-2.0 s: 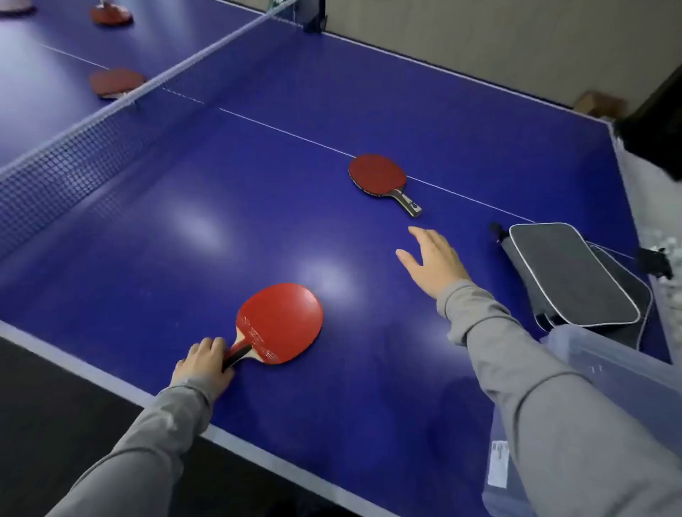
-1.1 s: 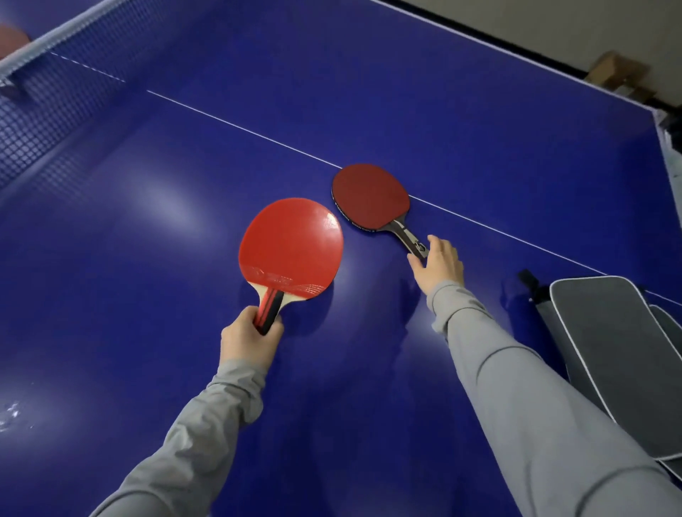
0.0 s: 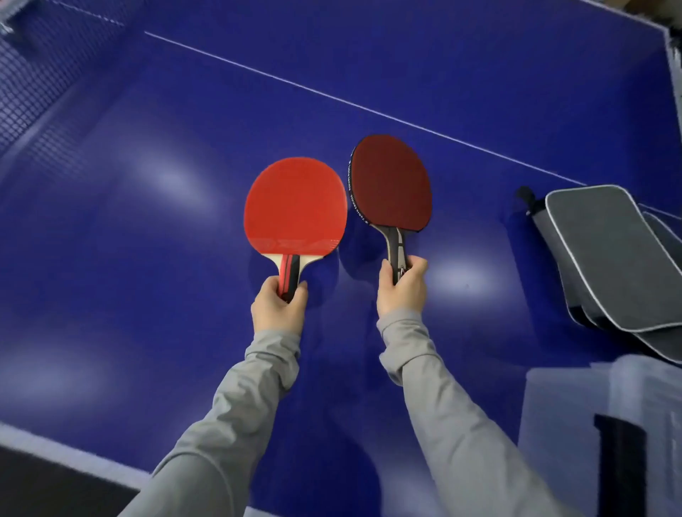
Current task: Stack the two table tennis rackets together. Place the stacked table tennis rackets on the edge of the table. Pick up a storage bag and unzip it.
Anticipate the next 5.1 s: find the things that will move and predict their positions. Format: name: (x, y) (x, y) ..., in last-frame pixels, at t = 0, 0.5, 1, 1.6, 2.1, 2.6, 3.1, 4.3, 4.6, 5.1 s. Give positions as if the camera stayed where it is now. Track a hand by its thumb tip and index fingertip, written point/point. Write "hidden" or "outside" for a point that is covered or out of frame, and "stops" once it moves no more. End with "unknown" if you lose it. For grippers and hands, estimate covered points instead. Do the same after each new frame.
bright red racket with red and black handle: (295, 214) (292, 293) (292, 306) (270, 297) hidden hidden hidden hidden hidden outside
dark red racket with grey handle: (390, 190) (368, 284) (339, 316) (313, 318) (314, 316) (295, 309) (97, 283) outside outside outside
left hand: (301, 281)/(289, 298) (291, 359)/(276, 374) (298, 376)/(291, 385) (291, 369)/(289, 396) (300, 379)/(298, 378) (280, 385)/(272, 389) (90, 374)/(76, 383) outside outside (161, 440)/(176, 372)
right hand: (387, 260)/(401, 262) (342, 365)/(362, 367) (304, 393)/(324, 399) (277, 392)/(300, 393) (309, 408)/(323, 395) (334, 379)/(342, 367) (232, 356)/(241, 345) (99, 363)/(122, 349) (110, 378)/(136, 362) (254, 500)/(290, 463)

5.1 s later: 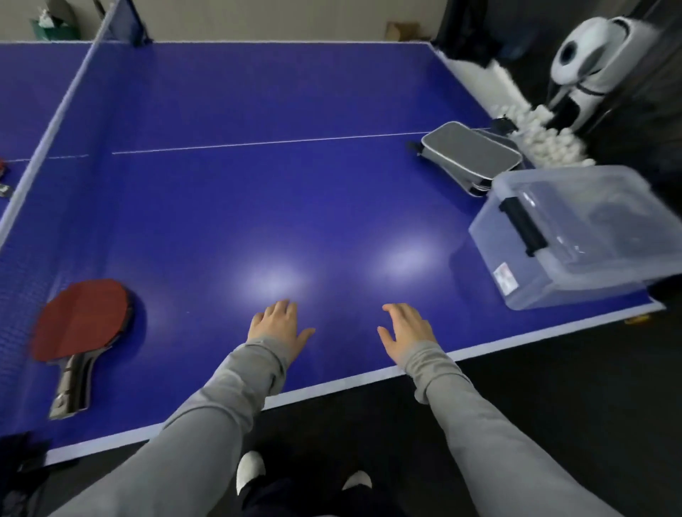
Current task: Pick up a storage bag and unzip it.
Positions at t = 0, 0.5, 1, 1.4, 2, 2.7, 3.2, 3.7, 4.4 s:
grey zippered racket bag with white piping: (470, 151) (470, 151) (470, 151) (470, 151) (471, 158) (422, 125) (326, 172) (272, 207) (267, 221)
left hand: (312, 324)/(295, 295) (422, 240)/(402, 217) (450, 184)/(428, 174) (459, 164)/(428, 164) (467, 161)/(442, 168) (410, 141)/(384, 127) (299, 175)/(284, 170) (251, 214)/(241, 196) (264, 225)/(268, 199)
right hand: (379, 323)/(385, 301) (483, 257)/(483, 236) (523, 171)/(520, 156) (534, 140)/(536, 132) (495, 151)/(500, 144) (452, 130)/(455, 124) (358, 189)/(371, 173) (328, 166)/(324, 152) (303, 180)/(301, 178)

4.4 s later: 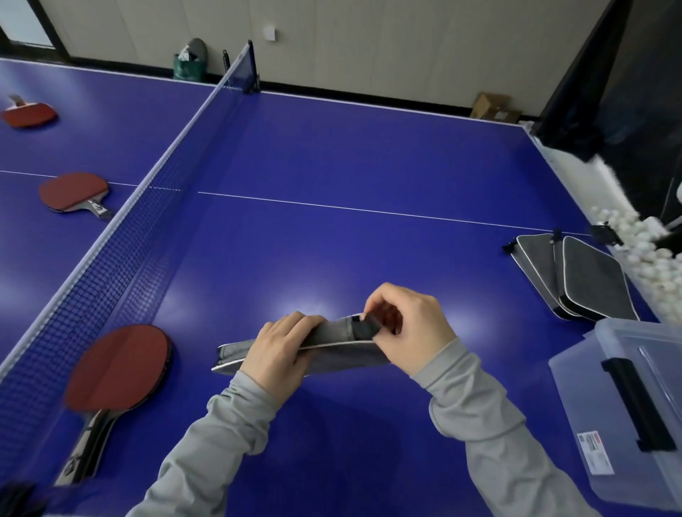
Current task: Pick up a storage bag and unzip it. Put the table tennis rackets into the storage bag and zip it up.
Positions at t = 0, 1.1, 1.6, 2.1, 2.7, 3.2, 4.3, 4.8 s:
grey zippered racket bag with white piping: (320, 348) (331, 323) (312, 295) (338, 286) (330, 313) (356, 365) (372, 349) (351, 376)
left hand: (315, 348)/(327, 323) (284, 287)/(270, 261) (258, 279)/(235, 278) (287, 295)/(266, 307) (287, 298)/(265, 289) (320, 329)/(304, 313) (340, 357)/(340, 335) (259, 375)/(256, 364)
right hand: (371, 319)/(370, 318) (423, 302)/(422, 304) (416, 354)/(414, 360) (367, 395)/(374, 394) (428, 349)/(434, 345) (415, 355)/(406, 353) (408, 341)/(412, 348) (448, 372)/(448, 375)

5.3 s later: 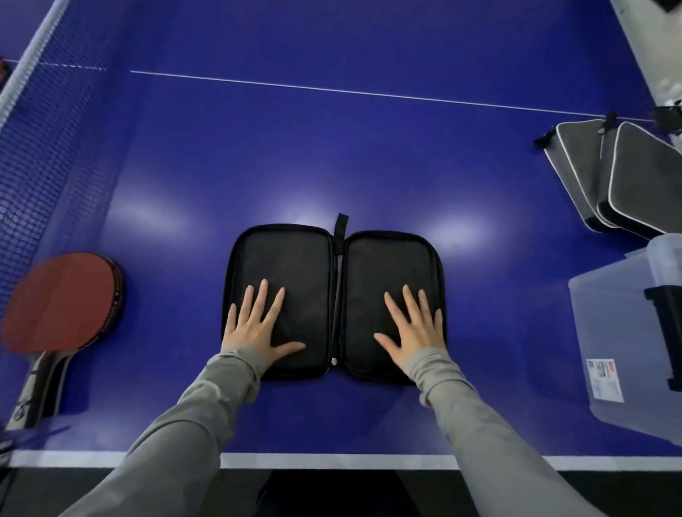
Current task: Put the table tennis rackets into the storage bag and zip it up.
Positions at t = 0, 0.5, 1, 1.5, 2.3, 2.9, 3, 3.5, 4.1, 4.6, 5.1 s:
bright red racket with red and black handle: (64, 314) (64, 314) (64, 314) (72, 306) (85, 292) (267, 275) (308, 279) (394, 280) (388, 277) stops
dark red racket with grey handle: (58, 309) (58, 309) (58, 309) (58, 309) (69, 294) (255, 276) (297, 279) (384, 280) (379, 279) (391, 274) (391, 275)
left hand: (304, 343)/(278, 285) (301, 343)/(278, 282) (128, 325)/(97, 295) (44, 334)/outside (74, 365)/(43, 367) (222, 341)/(212, 325) (266, 344)/(257, 326) (391, 342)/(372, 330) (392, 325)/(352, 310) (375, 313)/(358, 290) (388, 321)/(351, 285)
right hand: (376, 333)/(387, 293) (378, 333)/(390, 292) (297, 316)/(315, 284) (117, 327)/(152, 305) (125, 302)/(157, 288) (287, 302)/(304, 294) (330, 307)/(345, 299) (423, 285)/(431, 278) (417, 285)/(429, 268) (432, 286)/(434, 266) (433, 288)/(434, 268)

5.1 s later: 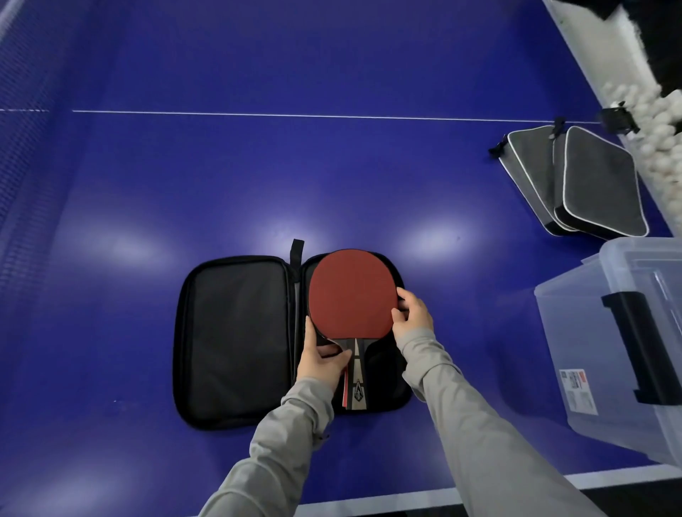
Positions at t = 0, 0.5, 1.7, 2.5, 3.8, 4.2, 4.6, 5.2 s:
grey zippered racket bag with white piping: (293, 339) (293, 339) (296, 337) (343, 328) (369, 325) (305, 261) (271, 256) (265, 266)
left hand: (351, 351)/(311, 315) (346, 359)/(311, 320) (207, 364)/(171, 362) (319, 372)/(319, 346) (345, 312)/(323, 307) (282, 266)/(263, 280) (258, 264)/(241, 287) (245, 268)/(222, 281)
right hand: (396, 311)/(396, 289) (394, 313)/(394, 294) (417, 326)/(423, 311) (364, 326)/(384, 322) (417, 310)/(417, 296) (398, 352)/(397, 356) (311, 357)/(323, 375) (366, 347)/(373, 369)

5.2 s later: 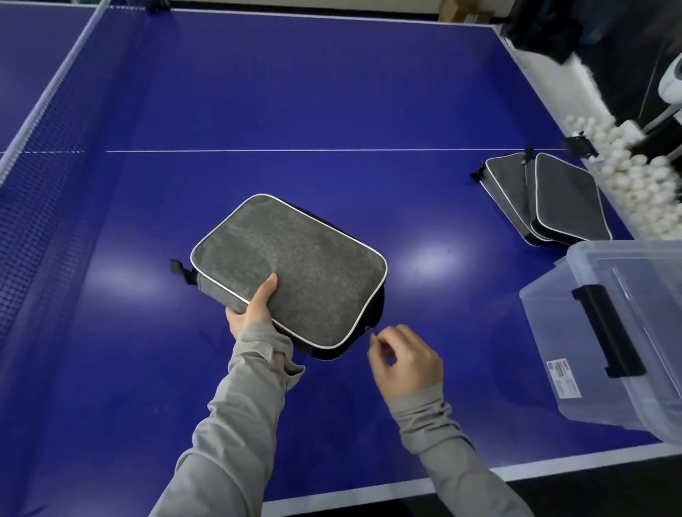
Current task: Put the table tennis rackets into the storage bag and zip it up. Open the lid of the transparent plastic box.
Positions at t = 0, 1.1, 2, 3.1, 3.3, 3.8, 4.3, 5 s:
grey zippered racket bag with white piping: (290, 272) (325, 354) (344, 373) (135, 385) (86, 388) (65, 403) (55, 396) hidden
left hand: (273, 274)/(250, 288) (307, 354)/(305, 297) (332, 360)/(329, 307) (116, 378)/(96, 336) (78, 379)/(55, 347) (70, 400)/(44, 372) (187, 356)/(190, 318) (597, 428)/(579, 367)
right hand: (376, 336)/(384, 354) (413, 264)/(426, 274) (394, 252)/(400, 238) (193, 370)/(217, 314) (140, 377)/(174, 323) (122, 394)/(157, 339) (233, 363)/(246, 323) (681, 497)/outside

